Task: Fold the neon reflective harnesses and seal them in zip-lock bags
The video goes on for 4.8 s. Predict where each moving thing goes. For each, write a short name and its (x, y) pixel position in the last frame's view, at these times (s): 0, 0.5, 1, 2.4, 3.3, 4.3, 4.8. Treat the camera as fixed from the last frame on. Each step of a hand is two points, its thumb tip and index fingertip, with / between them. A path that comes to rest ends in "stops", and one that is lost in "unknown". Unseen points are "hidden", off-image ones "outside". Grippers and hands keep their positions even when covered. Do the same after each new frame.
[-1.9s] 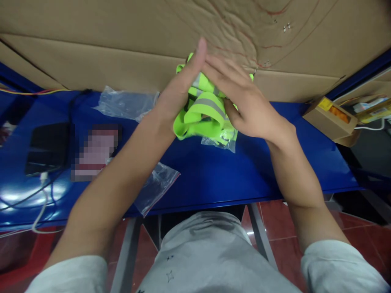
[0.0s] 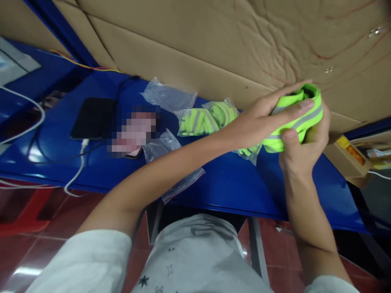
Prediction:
neon reflective harness: (294, 119) (252, 156) (249, 157) (242, 166) (240, 162) (232, 155) (215, 154)
clear zip-lock bag: (173, 165) (173, 165) (186, 167) (203, 159) (201, 157) (197, 152) (210, 155)
left hand: (307, 105)/(319, 88) (178, 173)/(213, 160) (200, 192)/(220, 158) (238, 182)/(242, 149) (238, 175)/(240, 144) (236, 168)/(236, 133) (239, 159)/(256, 147)
right hand: (282, 130)/(310, 92) (250, 159)/(253, 140) (246, 155)/(248, 139) (243, 155)/(245, 154) (234, 169)/(235, 151) (237, 165)/(236, 147) (235, 161)/(240, 158)

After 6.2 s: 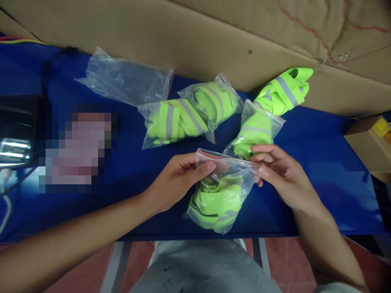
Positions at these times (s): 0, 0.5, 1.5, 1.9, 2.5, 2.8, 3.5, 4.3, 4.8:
neon reflective harness: (217, 202) (211, 198) (201, 202) (202, 201) (203, 200) (204, 202) (209, 204) (211, 212) (213, 214)
clear zip-lock bag: (220, 191) (212, 187) (205, 189) (205, 188) (208, 187) (208, 188) (213, 192) (215, 200) (217, 202)
left hand: (219, 162)/(225, 164) (202, 142)/(214, 148) (218, 156)/(222, 163) (212, 146)/(220, 151) (205, 146)/(216, 148) (206, 147)/(218, 147) (207, 155)/(221, 153) (216, 163)/(230, 164) (221, 167)/(235, 169)
right hand: (254, 169)/(254, 156) (251, 165)/(248, 164) (244, 176)/(251, 177) (247, 175)/(254, 177) (251, 175)/(252, 177) (252, 176)/(252, 175) (249, 175)/(255, 179) (246, 179)/(253, 184) (243, 181)/(250, 184)

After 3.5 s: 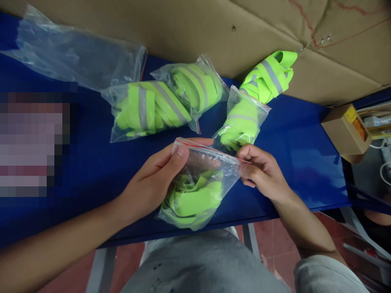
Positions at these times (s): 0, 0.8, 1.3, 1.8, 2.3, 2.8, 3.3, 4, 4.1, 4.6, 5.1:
neon reflective harness: (194, 198) (197, 206) (199, 208) (201, 211) (202, 214) (200, 214) (201, 219) (201, 226) (201, 226) (201, 227) (199, 230)
clear zip-lock bag: (198, 185) (201, 193) (203, 195) (204, 198) (206, 202) (203, 202) (204, 207) (204, 216) (204, 216) (203, 217) (202, 219)
left hand: (189, 145)/(206, 143) (199, 154)/(215, 154) (205, 157)/(221, 159) (209, 161)/(225, 162) (212, 165)/(228, 165) (211, 162)/(216, 156) (215, 170)/(223, 162) (215, 179)/(220, 160) (215, 179)/(220, 160) (216, 176)/(216, 169) (216, 174)/(213, 177)
right hand: (236, 165)/(242, 168) (233, 169)/(240, 173) (230, 170)/(237, 173) (228, 173)/(235, 174) (225, 177)/(232, 178) (225, 175)/(230, 177) (224, 179)/(230, 179) (218, 181)/(226, 180) (216, 182)/(226, 180) (215, 180)/(223, 180) (213, 181)/(220, 180)

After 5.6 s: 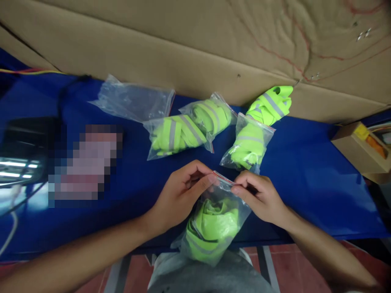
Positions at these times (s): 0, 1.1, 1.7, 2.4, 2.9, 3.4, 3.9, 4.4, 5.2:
neon reflective harness: (212, 230) (157, 93) (184, 93) (180, 96) stops
clear zip-lock bag: (214, 220) (165, 78) (189, 87) (183, 88) stops
clear zip-lock bag: (134, 101) (134, 101) (134, 101) (103, 83) (182, 129) (204, 183) (189, 247) stops
neon reflective harness: (271, 105) (271, 105) (271, 105) (271, 105) (271, 105) (271, 105) (273, 106) (365, 135) outside
left hand: (219, 177)/(216, 183) (163, 112)/(143, 67) (178, 93)/(174, 70) (134, 93)/(133, 94) (190, 138)/(192, 127) (208, 176)/(224, 166) (208, 220)/(215, 205) (242, 129)/(256, 154) unknown
right hand: (230, 191)/(235, 195) (271, 165)/(260, 167) (247, 180)/(243, 183) (244, 185)/(240, 188) (246, 188)/(239, 180) (282, 137)/(285, 128) (279, 101)/(277, 105) (311, 161)/(312, 162) (388, 179)/(366, 168)

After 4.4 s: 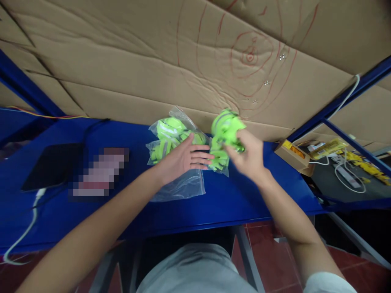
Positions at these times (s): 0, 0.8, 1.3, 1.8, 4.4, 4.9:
neon reflective harness: (228, 130) (265, 190) (235, 182) (207, 196) (198, 182) (198, 197)
left hand: (198, 135)/(212, 151) (262, 276)/(260, 220) (226, 145)/(223, 143) (205, 147)/(199, 149) unknown
right hand: (223, 143)/(227, 145) (256, 149)/(255, 148) (236, 148)/(232, 134) (208, 160)/(206, 146) (332, 172)/(316, 168) (317, 186)/(309, 188)

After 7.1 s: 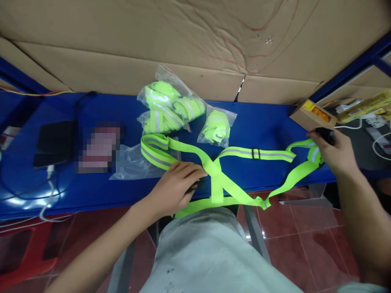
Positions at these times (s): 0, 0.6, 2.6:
neon reflective harness: (215, 173) (206, 175) (218, 171)
right hand: (308, 134)/(306, 132) (272, 167)/(267, 160) (293, 148)/(295, 119)

